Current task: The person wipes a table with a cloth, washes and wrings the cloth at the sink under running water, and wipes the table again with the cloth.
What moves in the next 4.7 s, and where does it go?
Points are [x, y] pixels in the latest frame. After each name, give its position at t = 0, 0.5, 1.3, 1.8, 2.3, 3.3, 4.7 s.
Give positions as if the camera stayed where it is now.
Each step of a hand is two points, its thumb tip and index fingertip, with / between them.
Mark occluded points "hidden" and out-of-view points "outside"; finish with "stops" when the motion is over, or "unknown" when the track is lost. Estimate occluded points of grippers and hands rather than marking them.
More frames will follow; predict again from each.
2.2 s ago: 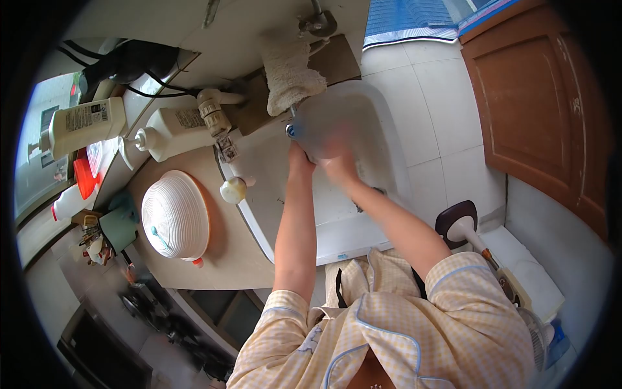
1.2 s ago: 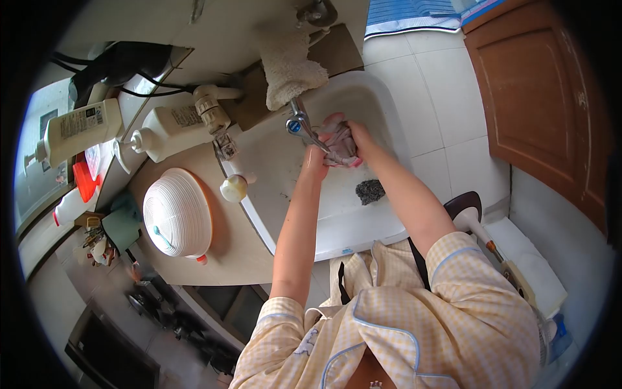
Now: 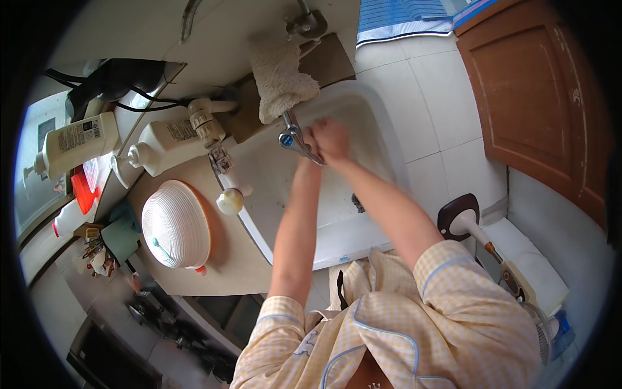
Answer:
pink-edged striped cloth: [315, 142] [317, 146] [320, 146] [317, 151] [317, 158] [313, 162] [322, 149]
left hand: [308, 126]/[320, 128] [289, 144]/[293, 143] [309, 145]/[313, 146] [307, 155]/[317, 157] [306, 161]/[318, 163] [293, 165]/[307, 158] [308, 131]/[320, 129]
right hand: [314, 127]/[315, 133] [338, 109]/[327, 116] [326, 142]/[333, 135] [325, 143]/[326, 140] [324, 148]/[323, 145] [335, 133]/[333, 131] [317, 124]/[322, 127]

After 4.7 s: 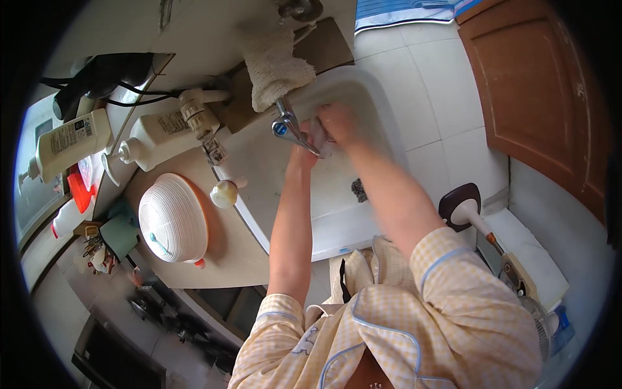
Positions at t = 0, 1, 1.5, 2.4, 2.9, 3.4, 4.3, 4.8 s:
pink-edged striped cloth: [320, 137] [318, 134] [306, 132] [318, 135] [324, 137] [320, 137] [292, 209] [319, 240]
chrome faucet lever: [295, 139] [295, 139] [295, 139] [295, 139] [295, 139] [298, 126] [292, 133] [289, 134]
left hand: [306, 119]/[318, 117] [313, 124]/[309, 116] [305, 113]/[307, 116] [299, 122]/[310, 121] [313, 120]/[320, 119] [302, 123]/[309, 125] [282, 204]/[288, 198] [310, 243]/[321, 224]
right hand: [314, 111]/[320, 114] [320, 105]/[309, 123] [314, 111]/[306, 127] [301, 143]/[306, 133] [340, 124]/[338, 115] [312, 142]/[313, 136] [309, 180]/[305, 154] [322, 223]/[307, 223]

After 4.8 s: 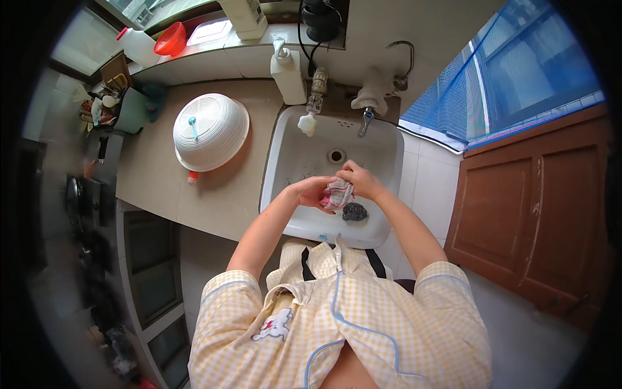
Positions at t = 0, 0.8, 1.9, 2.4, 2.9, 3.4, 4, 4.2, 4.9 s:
pink-edged striped cloth: [336, 194] hidden [361, 174] [346, 176] [348, 172] [352, 188] [351, 192] [344, 185] [319, 187]
left hand: [335, 187]/[343, 186] [347, 196]/[338, 195] [349, 186]/[350, 175] [329, 169]/[335, 167] [347, 164]/[330, 157] [315, 166]/[333, 179] [326, 170]/[331, 181] [325, 161]/[328, 176] [310, 165]/[310, 174]
right hand: [345, 184]/[338, 177] [346, 184]/[347, 182] [376, 171]/[371, 166] [374, 162]/[367, 171] [380, 159]/[370, 168] [374, 177]/[372, 184] [372, 179]/[368, 187] [362, 171]/[354, 178] [351, 191]/[342, 190]

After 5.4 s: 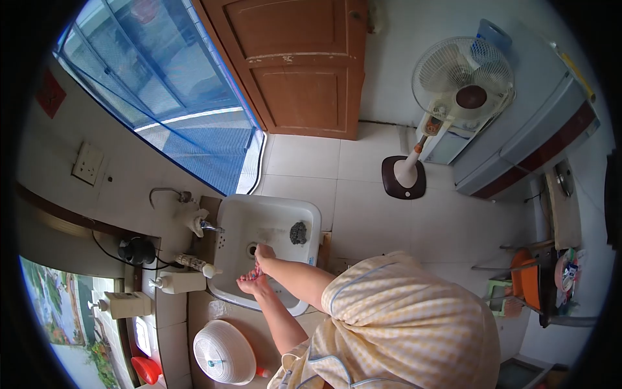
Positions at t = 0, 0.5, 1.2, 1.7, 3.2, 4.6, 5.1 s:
pink-edged striped cloth: [255, 273] [372, 220] [519, 268] [542, 223] [561, 229] [566, 235] [559, 236]
left hand: [232, 281]/[242, 279] [361, 199]/[370, 199] [529, 244]/[523, 251] [537, 215]/[538, 215] [561, 229]/[564, 228] [566, 233]/[568, 233] [558, 234]/[560, 235]
right hand: [256, 247]/[253, 255] [371, 228]/[370, 219] [524, 265]/[524, 263] [549, 229]/[547, 229] [560, 231]/[564, 233] [565, 236]/[567, 239] [558, 236]/[561, 241]

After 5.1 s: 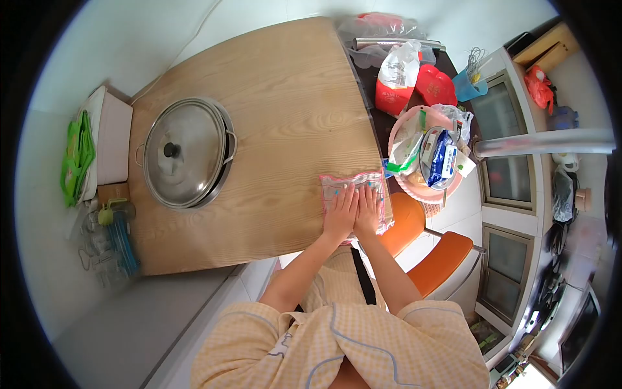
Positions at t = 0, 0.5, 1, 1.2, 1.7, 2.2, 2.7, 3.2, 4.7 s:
pink-edged striped cloth: [355, 204] [329, 130] [324, 80] [324, 104] [331, 210] [277, 228] [259, 234] [285, 218] [295, 184]
left hand: [353, 209]/[349, 191] [324, 119]/[320, 103] [320, 70]/[316, 56] [320, 101]/[317, 84] [331, 210]/[327, 191] [269, 232]/[259, 218] [256, 239]/[244, 228] [285, 221]/[275, 204] [292, 186]/[282, 168]
right hand: [355, 206]/[363, 186] [329, 124]/[331, 106] [325, 76]/[326, 61] [325, 105]/[327, 87] [335, 214]/[337, 193] [274, 231]/[271, 211] [261, 241]/[250, 227] [291, 222]/[285, 203] [297, 186]/[293, 166]

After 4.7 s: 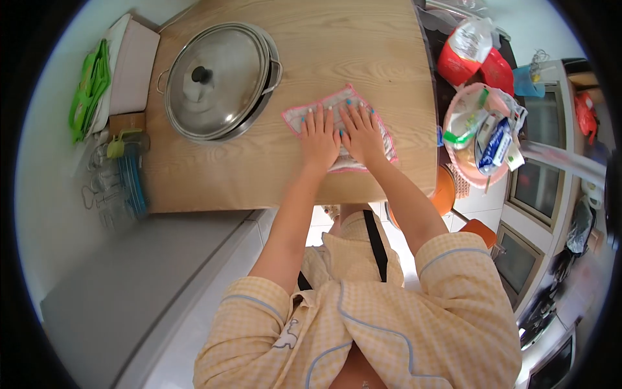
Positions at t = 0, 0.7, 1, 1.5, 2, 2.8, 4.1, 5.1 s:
pink-edged striped cloth: [341, 130] [391, 175] [395, 173] [349, 177] [278, 186] [415, 179] [414, 161] [409, 165]
left hand: [337, 132]/[330, 110] [397, 203]/[403, 175] [399, 191]/[412, 167] [349, 202]/[358, 173] [290, 203]/[283, 176] [409, 196]/[426, 166] [417, 156]/[416, 152] [356, 228]/[350, 226]
right hand: [343, 132]/[344, 110] [406, 190]/[411, 171] [414, 196]/[418, 173] [371, 195]/[367, 170] [301, 195]/[292, 179] [431, 197]/[434, 179] [406, 172]/[403, 152] [396, 218]/[394, 194]

